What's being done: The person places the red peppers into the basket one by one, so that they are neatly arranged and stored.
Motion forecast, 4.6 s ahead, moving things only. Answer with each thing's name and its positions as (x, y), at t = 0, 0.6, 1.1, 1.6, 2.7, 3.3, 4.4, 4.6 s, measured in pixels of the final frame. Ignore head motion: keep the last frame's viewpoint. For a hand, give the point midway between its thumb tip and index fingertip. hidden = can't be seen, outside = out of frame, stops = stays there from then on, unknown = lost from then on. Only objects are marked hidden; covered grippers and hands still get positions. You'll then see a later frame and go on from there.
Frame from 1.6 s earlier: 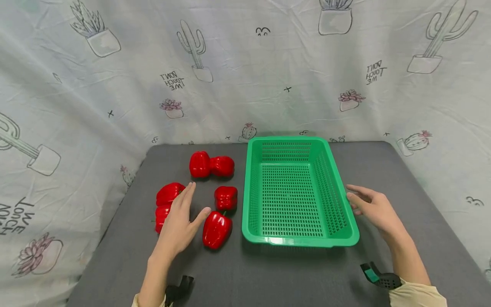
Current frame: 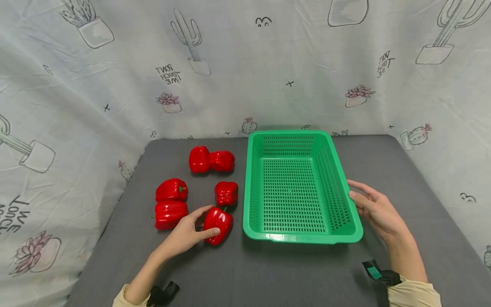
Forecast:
red bell pepper: (218, 226) (217, 228) (209, 230) (210, 217) (262, 167) (290, 155) (309, 142) (310, 146)
left hand: (213, 220) (212, 221) (204, 224) (203, 212) (253, 161) (283, 147) (304, 134) (305, 139)

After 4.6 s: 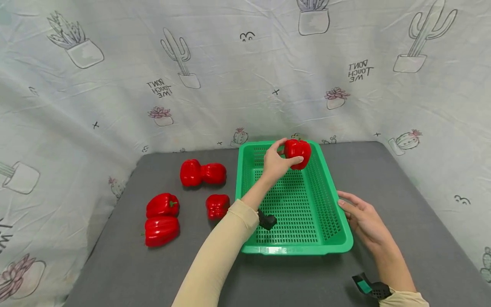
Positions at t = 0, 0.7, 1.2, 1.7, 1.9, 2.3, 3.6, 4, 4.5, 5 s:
red bell pepper: (298, 153) (297, 161) (297, 162) (299, 163) stops
left hand: (293, 147) (293, 156) (293, 159) stops

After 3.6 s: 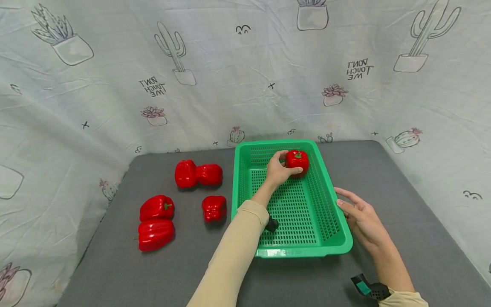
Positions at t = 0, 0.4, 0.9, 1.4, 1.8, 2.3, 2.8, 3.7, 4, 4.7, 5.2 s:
red bell pepper: (214, 209) (214, 209) (214, 209) (214, 209) (214, 209) (214, 209) (214, 209) (214, 209) (214, 209) (216, 221) (215, 221)
left hand: (294, 160) (293, 160) (294, 159) (295, 159) (296, 160) (297, 158) (304, 161) (204, 197) (203, 198) (210, 209) (211, 213)

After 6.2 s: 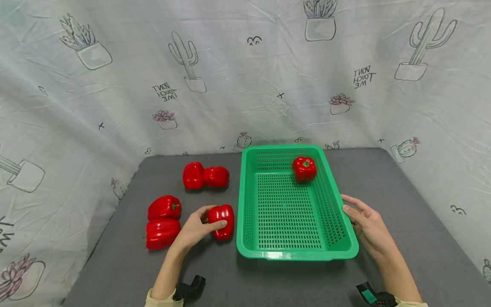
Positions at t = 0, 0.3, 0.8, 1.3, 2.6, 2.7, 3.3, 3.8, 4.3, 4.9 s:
red bell pepper: (221, 222) (222, 222) (219, 219) (217, 218) (218, 216) (218, 216) (216, 210) (214, 199) (227, 184) (275, 172)
left hand: (218, 217) (218, 217) (215, 213) (213, 211) (214, 210) (214, 210) (211, 205) (209, 195) (222, 178) (275, 166)

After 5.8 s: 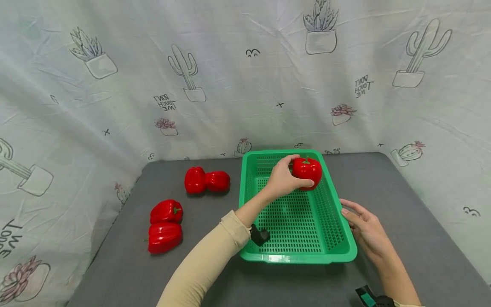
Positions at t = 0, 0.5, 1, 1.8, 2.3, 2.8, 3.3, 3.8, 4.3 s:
red bell pepper: (307, 173) (307, 178) (309, 182) (309, 186) (312, 189) stops
left hand: (304, 168) (306, 174) (308, 178) (308, 182) (311, 186) (310, 189) (311, 188) (313, 187) (306, 182)

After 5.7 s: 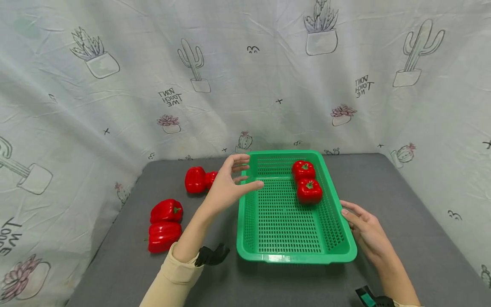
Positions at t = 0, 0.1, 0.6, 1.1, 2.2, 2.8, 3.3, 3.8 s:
red bell pepper: (165, 237) (165, 237) (165, 237) (165, 237) (166, 236) (164, 228) (155, 218) (167, 218)
left hand: (252, 170) (243, 175) (163, 207) (143, 225) (157, 239) (153, 229) (146, 221) (155, 220)

